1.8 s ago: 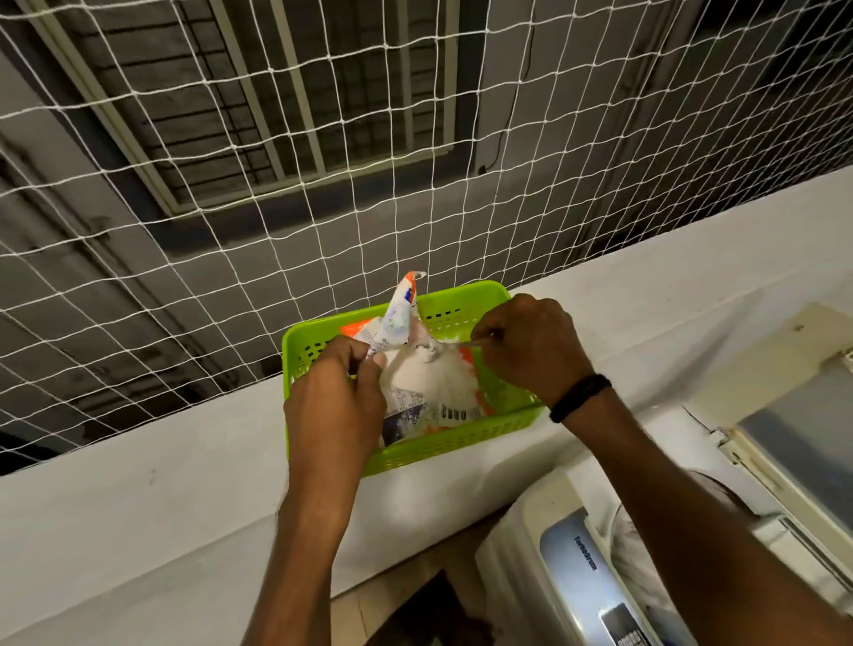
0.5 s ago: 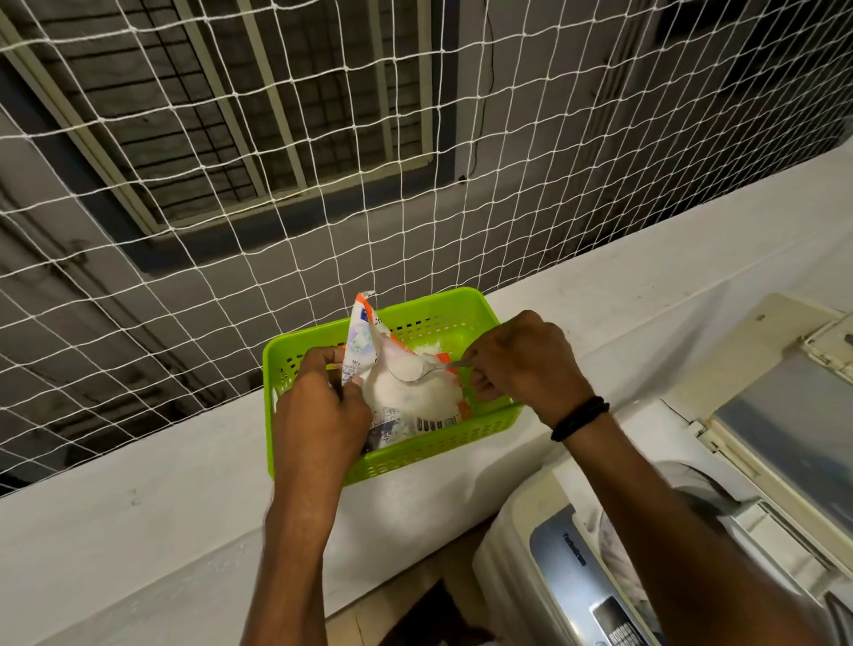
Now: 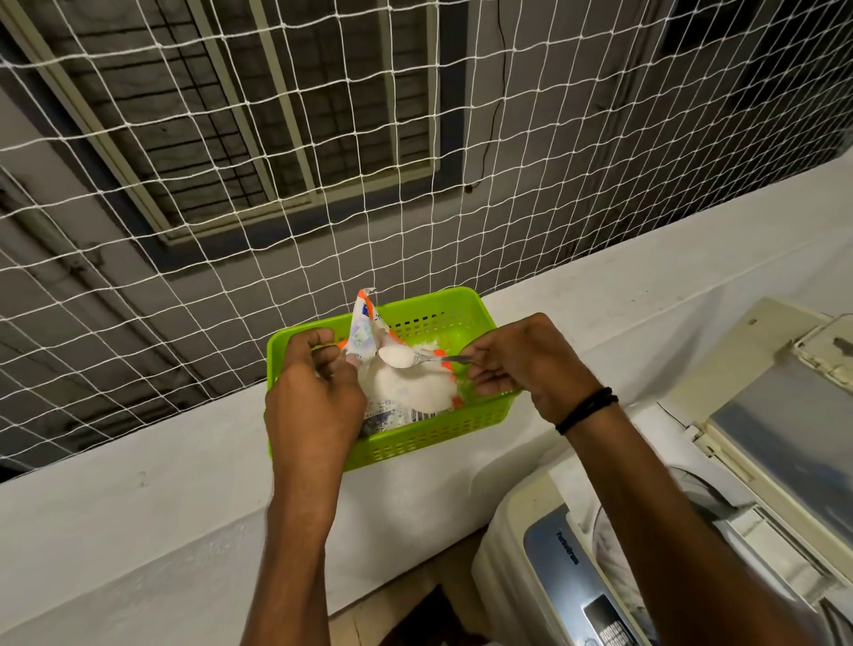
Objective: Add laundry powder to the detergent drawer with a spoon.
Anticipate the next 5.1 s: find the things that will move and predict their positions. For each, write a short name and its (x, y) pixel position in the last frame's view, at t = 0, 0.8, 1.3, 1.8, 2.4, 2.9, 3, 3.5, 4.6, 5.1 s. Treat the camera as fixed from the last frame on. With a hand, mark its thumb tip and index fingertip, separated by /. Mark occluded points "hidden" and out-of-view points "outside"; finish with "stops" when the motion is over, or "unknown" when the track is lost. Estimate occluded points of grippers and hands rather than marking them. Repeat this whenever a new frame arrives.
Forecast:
metal spoon: (432, 357) (626, 380) (827, 519) (822, 586) (824, 582) (798, 504) (779, 479) (635, 373) (405, 376) (411, 377)
white and orange laundry powder packet: (397, 377) (333, 360) (333, 360) (333, 360) (333, 360) (333, 360) (333, 360) (333, 360) (379, 370) (382, 371)
left hand: (345, 352)/(332, 332) (548, 333)/(552, 319) (741, 445)/(747, 438) (742, 514)/(731, 530) (741, 509)/(734, 532) (717, 430)/(723, 443) (702, 403)/(713, 409) (575, 304)/(588, 293) (348, 344)/(354, 359) (337, 343)/(346, 355)
right hand: (476, 355)/(471, 363) (693, 407)/(679, 404) outside (848, 621)/(836, 600) (848, 636)/(834, 595) (829, 549)/(821, 533) (816, 526)/(807, 509) (680, 403)/(668, 388) (426, 364)/(428, 369) (449, 361)/(439, 364)

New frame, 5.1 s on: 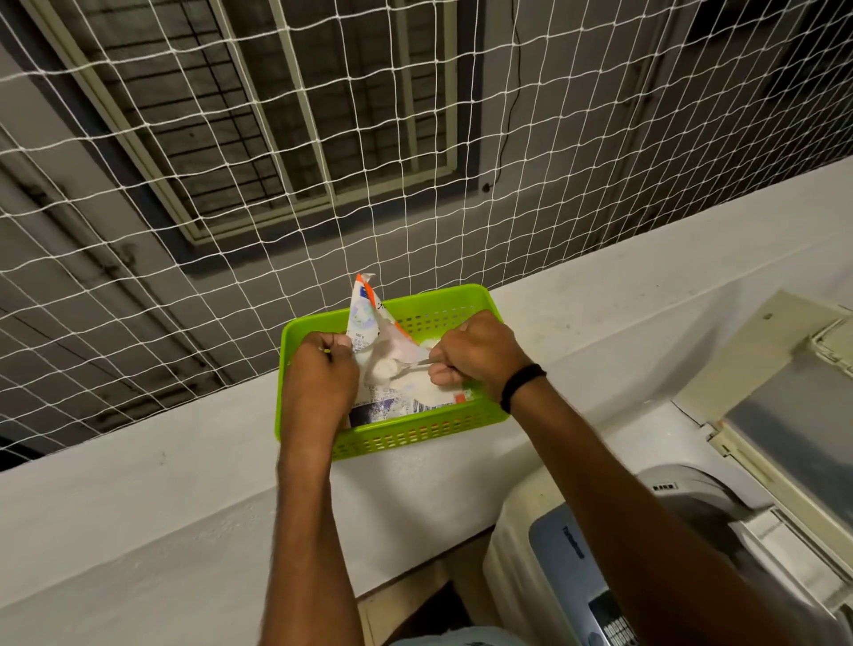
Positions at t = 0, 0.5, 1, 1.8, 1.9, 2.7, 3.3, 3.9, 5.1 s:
metal spoon: (413, 366) (452, 344) (471, 341) (771, 425) (820, 458) (834, 598) (822, 551) (631, 384) (421, 384)
left hand: (342, 332)/(351, 344) (356, 332)/(356, 323) (359, 303)/(353, 285) (713, 345)/(719, 336) (754, 374)/(761, 364) (763, 514)/(753, 545) (739, 460)/(739, 483) (537, 297)/(547, 293) (365, 357)/(365, 369)
right hand: (450, 351)/(441, 354) (484, 335)/(475, 343) (535, 359)/(510, 351) (849, 483)/(821, 460) outside outside/(843, 621) (837, 593)/(842, 579) (680, 425)/(666, 409) (443, 366)/(447, 379)

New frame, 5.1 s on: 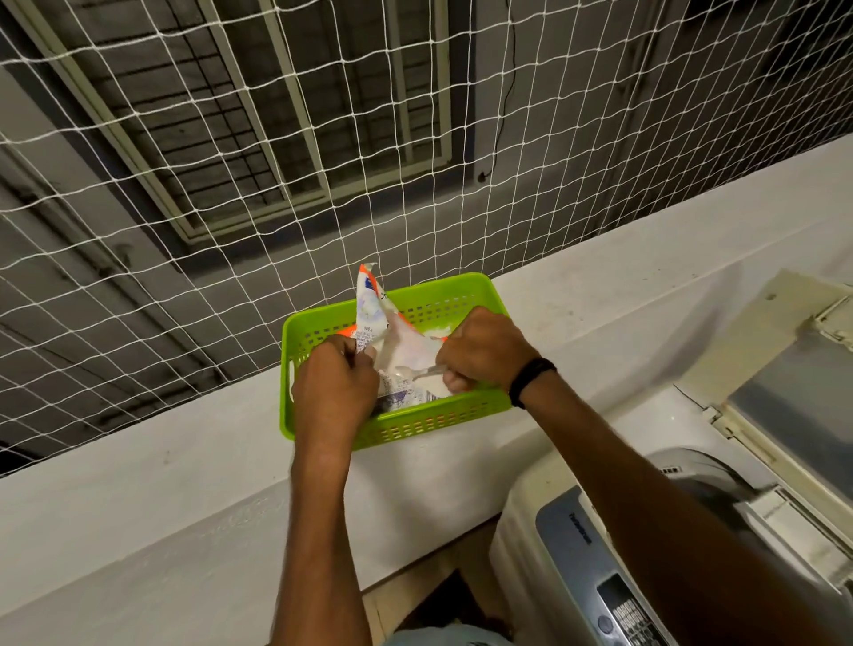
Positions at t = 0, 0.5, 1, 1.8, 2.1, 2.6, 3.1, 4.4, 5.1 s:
metal spoon: (424, 373) (431, 360) (465, 344) (590, 331) (725, 359) outside (847, 568) (726, 381) (475, 338)
white and orange laundry powder packet: (397, 353) (400, 357) (404, 351) (365, 352) (365, 352) (365, 352) (365, 352) (365, 352) (401, 386)
left hand: (367, 347)/(367, 359) (362, 354)/(366, 354) (368, 344)/(352, 306) (496, 290)/(500, 263) (650, 305)/(656, 286) (777, 468)/(781, 475) (763, 505)/(751, 526) (676, 339)/(682, 332) (377, 361)/(393, 342)
right hand: (446, 354)/(450, 368) (466, 346)/(460, 350) (497, 330)/(491, 336) (652, 347)/(629, 342) (810, 400)/(784, 388) outside outside/(843, 585) (786, 424)/(768, 407) (505, 322)/(494, 333)

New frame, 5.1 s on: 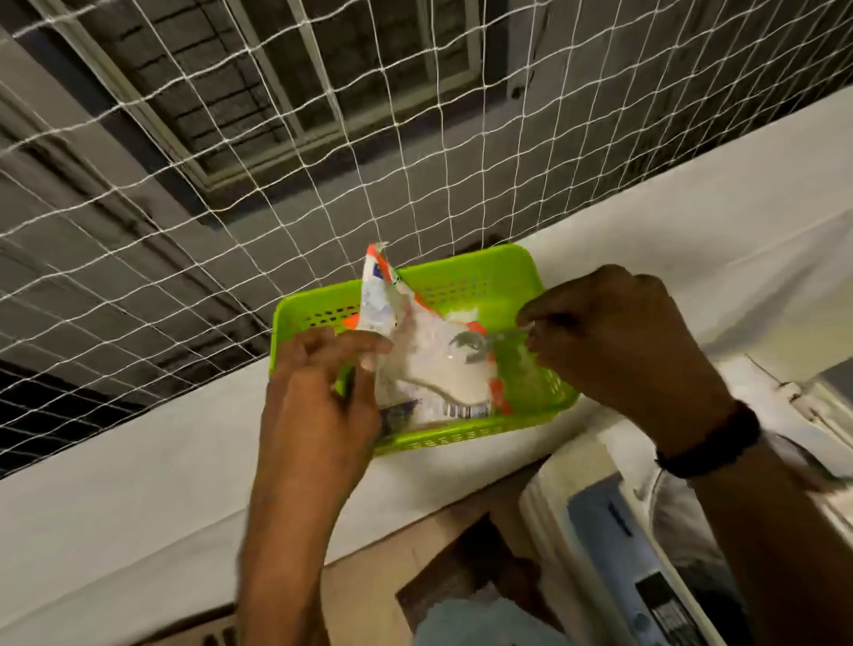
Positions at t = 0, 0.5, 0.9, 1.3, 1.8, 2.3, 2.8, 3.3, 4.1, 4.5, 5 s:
metal spoon: (496, 338) (481, 368) (441, 372) (438, 348) (466, 329) (539, 329) (783, 380) outside outside outside outside
left hand: (372, 368)/(393, 342) (390, 415)/(407, 409) (384, 400)/(396, 395) (374, 397)/(394, 379) (340, 357)/(360, 337) (403, 328)/(412, 293) (700, 329)/(748, 302) outside outside/(846, 511) outside/(842, 502) outside
right hand: (536, 321)/(522, 329) (488, 295)/(518, 312) (465, 345)/(454, 370) (484, 323)/(472, 340) (541, 323)/(516, 322) (624, 337)/(593, 330) outside outside outside outside outside

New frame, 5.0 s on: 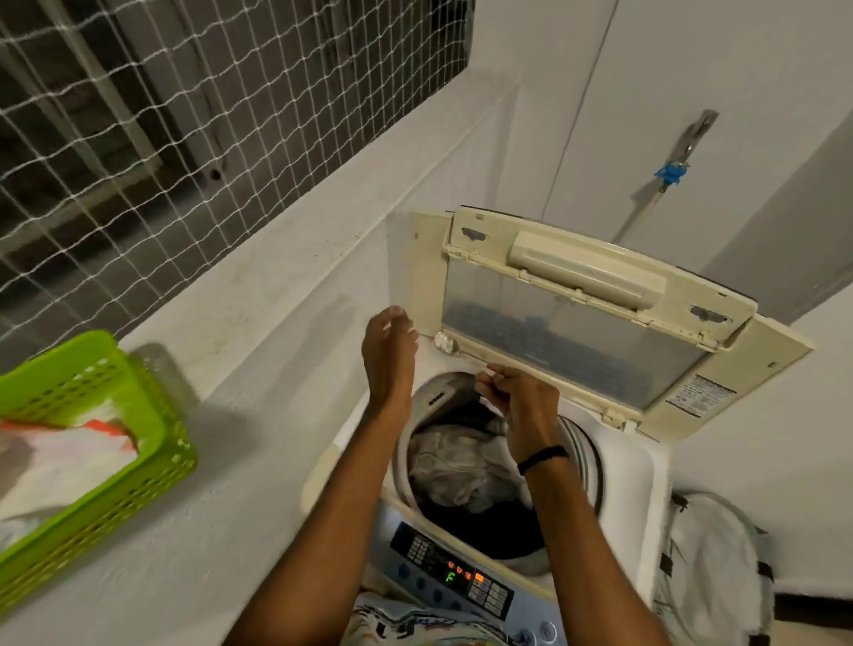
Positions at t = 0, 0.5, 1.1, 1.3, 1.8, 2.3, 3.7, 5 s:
metal spoon: (468, 356) (264, 352) (23, 444) (23, 453) (20, 483) (35, 436) (507, 357) (534, 400)
white and orange laundry powder packet: (56, 469) (56, 469) (51, 463) (59, 463) (50, 466) (65, 458) (76, 457) (76, 457)
left hand: (400, 315)/(402, 309) (136, 319)/(141, 305) outside outside outside outside (424, 334)/(436, 320) (481, 384)/(476, 359)
right hand: (491, 379)/(486, 367) (329, 368)/(308, 356) (34, 424)/(58, 426) (51, 419)/(63, 426) (55, 433)/(70, 455) (126, 400)/(97, 415) (541, 382)/(526, 370) (544, 419)/(537, 405)

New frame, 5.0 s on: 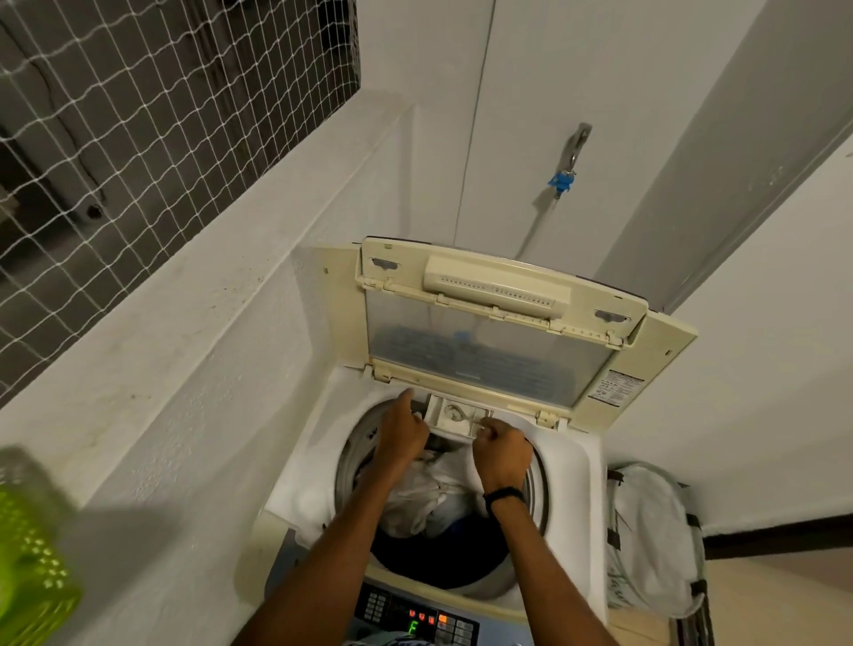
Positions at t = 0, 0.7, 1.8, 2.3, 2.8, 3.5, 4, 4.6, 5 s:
metal spoon: (471, 420) (327, 394) outside outside outside outside (125, 459) (464, 406) (477, 428)
left hand: (416, 413)/(408, 387) (235, 373)/(239, 340) outside outside outside outside outside (367, 403)/(373, 394) (415, 406)/(423, 431)
right hand: (482, 438)/(474, 424) (373, 406)/(362, 399) outside outside outside (0, 552)/outside (232, 451)/(194, 449) (486, 426)/(482, 416) (492, 448)/(483, 429)

